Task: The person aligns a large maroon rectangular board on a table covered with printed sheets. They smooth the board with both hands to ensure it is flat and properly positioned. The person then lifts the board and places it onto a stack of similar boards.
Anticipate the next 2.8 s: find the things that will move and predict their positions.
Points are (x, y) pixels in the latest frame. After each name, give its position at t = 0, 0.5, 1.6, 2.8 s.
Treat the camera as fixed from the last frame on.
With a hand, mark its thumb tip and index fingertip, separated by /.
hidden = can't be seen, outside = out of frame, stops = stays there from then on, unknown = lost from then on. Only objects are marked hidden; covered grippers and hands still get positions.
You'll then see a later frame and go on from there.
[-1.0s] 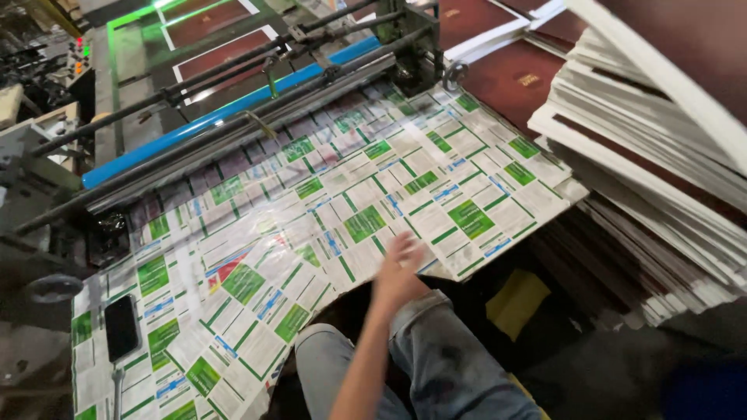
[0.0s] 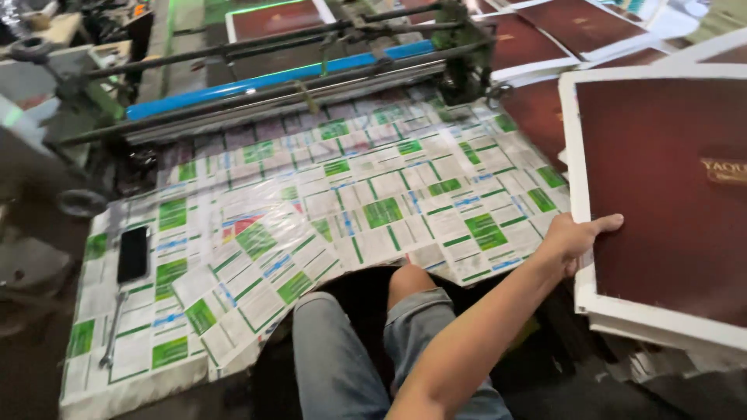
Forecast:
bundle of maroon boards with white borders: (683, 187) (541, 245) (366, 313) (375, 337)
left hand: (614, 218)/(606, 220) (425, 230)/(419, 229) (261, 294)/(229, 263) (257, 404)/(247, 389)

